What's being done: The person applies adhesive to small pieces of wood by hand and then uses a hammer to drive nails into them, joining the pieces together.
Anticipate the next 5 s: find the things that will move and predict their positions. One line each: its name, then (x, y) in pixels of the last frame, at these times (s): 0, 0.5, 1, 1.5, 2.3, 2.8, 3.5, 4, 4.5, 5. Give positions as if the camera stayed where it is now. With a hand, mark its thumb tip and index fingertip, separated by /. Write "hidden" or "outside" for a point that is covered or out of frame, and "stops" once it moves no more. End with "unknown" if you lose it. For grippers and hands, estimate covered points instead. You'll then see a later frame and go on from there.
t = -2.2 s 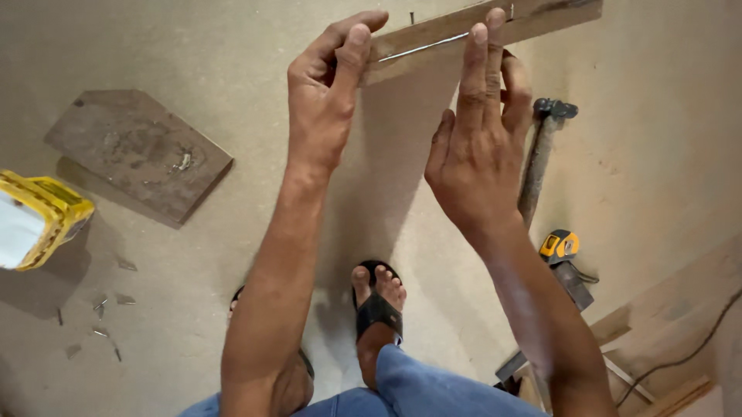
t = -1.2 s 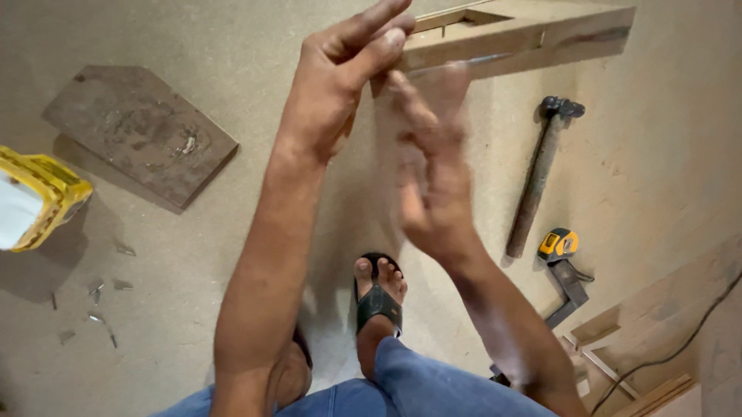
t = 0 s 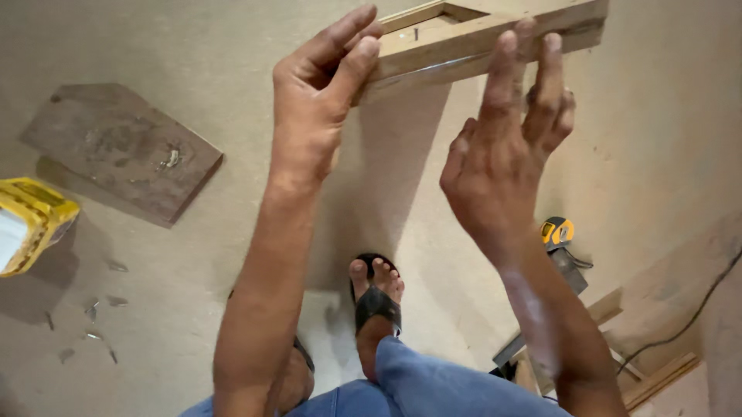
wooden panel with nailed frame strips: (475, 41) (467, 40) (476, 67) (461, 62) (481, 45) (489, 47) (485, 57) (488, 67) (478, 85) (466, 96)
hammer with wooden handle: (525, 165) (525, 165) (525, 165) (585, 130) outside outside (682, 183) (734, 216) outside (529, 183)
left hand: (369, 43)/(365, 9) (369, 42)/(370, 10) (413, 112)/(399, 61) (409, 140)/(406, 101) (389, 148)/(408, 113) (390, 150)/(404, 117) (388, 155)/(404, 121) (393, 153)/(407, 121) (388, 156)/(404, 124) (388, 156)/(398, 122)
right hand: (483, 132)/(505, 57) (417, 148)/(400, 84) (473, 170)/(483, 129) (522, 161)/(566, 153) (520, 208)/(532, 189) (516, 214)/(521, 201) (513, 192)/(499, 203) (518, 216)/(518, 214) (524, 218)/(530, 215) (476, 184)/(483, 185)

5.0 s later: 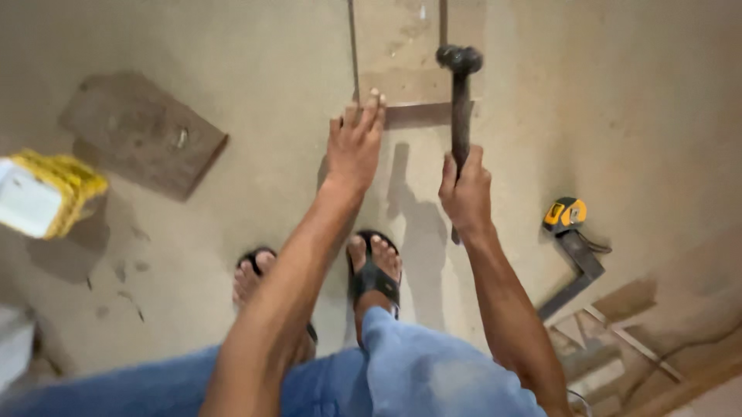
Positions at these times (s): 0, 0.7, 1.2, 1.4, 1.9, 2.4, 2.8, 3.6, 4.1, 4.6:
wooden panel with nailed frame strips: (415, 49) (412, 42) (412, 42) (412, 42) (412, 42) (412, 42) (412, 42) (440, 49) (401, 35) (397, 38)
hammer with wooden handle: (460, 125) (422, 108) (516, 172) (422, 111) (412, 93) (514, 128) (572, 111) (537, 128) stops
left hand: (368, 120)/(376, 86) (332, 120)/(329, 71) (327, 105)/(318, 55) (326, 106)/(319, 56) (329, 109)/(327, 57) (342, 103)/(354, 54) (347, 96)/(365, 48) (369, 67)/(382, 45) (367, 96)/(374, 76) (375, 101)/(379, 77)
right hand: (449, 143)/(458, 144) (419, 136)/(430, 136) (443, 166)/(436, 178) (423, 140)/(431, 137) (410, 127)/(421, 124) (441, 148)/(450, 143) (497, 154)/(492, 155) (513, 144)/(557, 125) (435, 87)/(488, 57) (418, 103)/(456, 58)

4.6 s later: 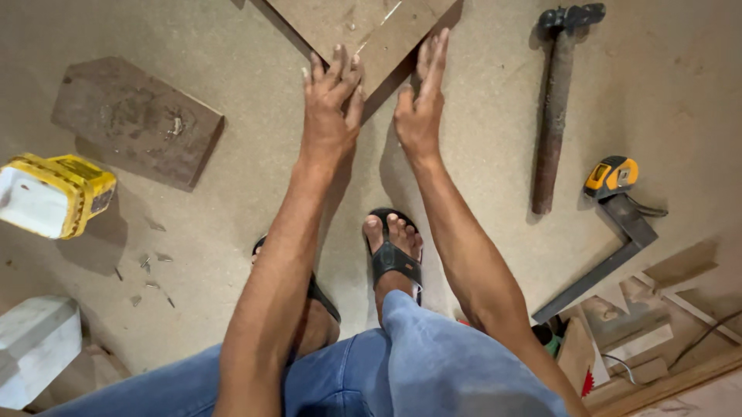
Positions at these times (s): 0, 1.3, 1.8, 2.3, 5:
wooden panel with nailed frame strips: (362, 25) (347, 40) (329, 40) (345, 39) (332, 41)
left hand: (360, 89)/(362, 62) (348, 90)/(306, 45) (349, 84)/(297, 42) (340, 80)/(297, 40) (351, 108)/(321, 68)
right hand: (408, 87)/(447, 32) (406, 74)/(409, 8) (327, 42)/outside (388, 42)/outside unknown

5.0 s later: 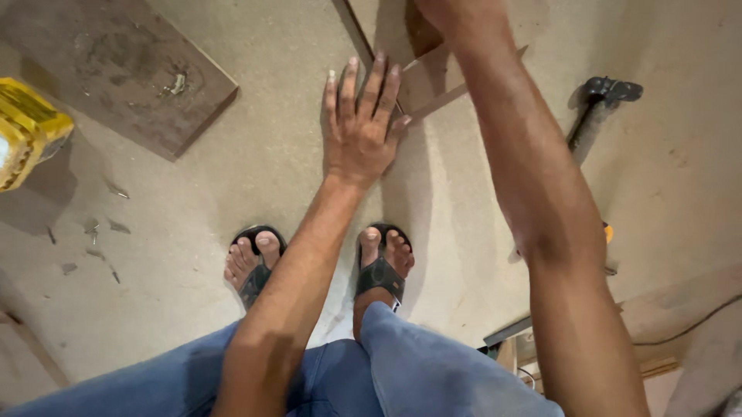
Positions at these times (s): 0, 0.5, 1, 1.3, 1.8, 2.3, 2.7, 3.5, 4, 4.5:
wooden panel with nailed frame strips: (408, 41) (427, 14) (463, 13) stops
dark brown board with cut corners: (125, 67) (125, 67) (125, 67) (125, 67) (116, 99) (37, 138) outside hidden hidden hidden
yellow tub of white glue: (28, 130) (28, 130) (28, 130) (28, 130) (28, 130) (98, 124) hidden hidden hidden hidden
small wood offcut: hidden hidden hidden hidden hidden hidden hidden (348, 136) (400, 240) hidden
left hand: (408, 118)/(395, 69) (417, 115)/(407, 67) (329, 23)/(316, 15) outside outside outside/(57, 198) outside/(25, 191) (298, 184)/(284, 150) (382, 246)/(413, 233) (470, 358)/(493, 354)

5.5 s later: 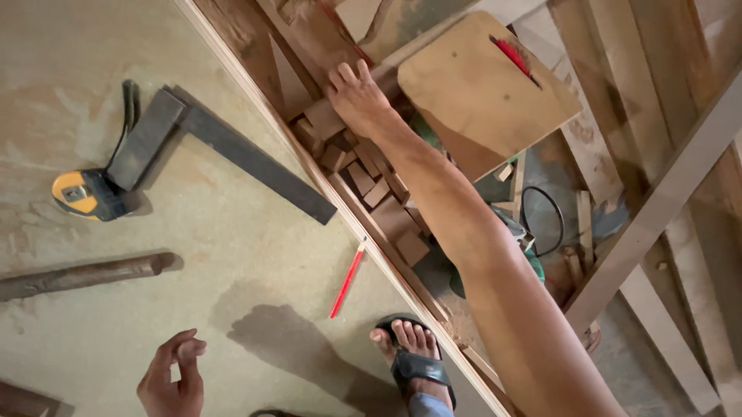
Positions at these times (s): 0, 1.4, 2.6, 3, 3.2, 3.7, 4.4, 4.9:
wooden panel with nailed frame strips: (23, 403) (23, 403) (23, 403) outside outside outside outside outside
long flat wooden strip: (400, 58) outside (158, 353) (185, 318) (214, 312) (204, 301) (153, 327) (138, 329)
left hand: (188, 341)/(190, 334) outside outside outside outside outside outside outside
right hand: (348, 105)/(338, 92) (271, 191)/(196, 83) outside outside outside (220, 416)/outside (183, 407)/outside (174, 413)/outside

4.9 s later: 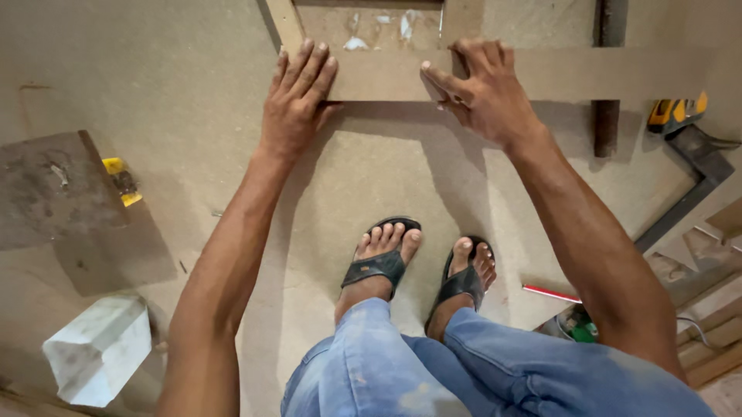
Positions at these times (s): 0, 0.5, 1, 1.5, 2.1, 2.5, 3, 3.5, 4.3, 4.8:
long flat wooden strip: (510, 74) (512, 78) (516, 83) (511, 78) (514, 80) (515, 81) (525, 77) (527, 74) (518, 31) (517, 66)
red pencil: (551, 293) (551, 293) (551, 293) (551, 293) (551, 293) (551, 293) (551, 293) (551, 293) (607, 259) (590, 209)
left hand: (338, 109)/(332, 59) (339, 104)/(334, 57) (336, 116)/(328, 53) (339, 105)/(330, 54) (337, 107)/(330, 54) (336, 108)/(329, 54) (337, 106)/(332, 56) (400, 116)/(400, 67) (410, 87)/(419, 49) (422, 101)/(429, 68)
right hand: (440, 108)/(422, 72) (441, 109)/(424, 74) (444, 109)/(426, 78) (444, 116)/(429, 73) (446, 108)/(436, 76) (446, 102)/(436, 75) (451, 107)/(438, 73) (449, 97)/(435, 66) (605, 267)/(611, 250) (567, 204)/(585, 207)

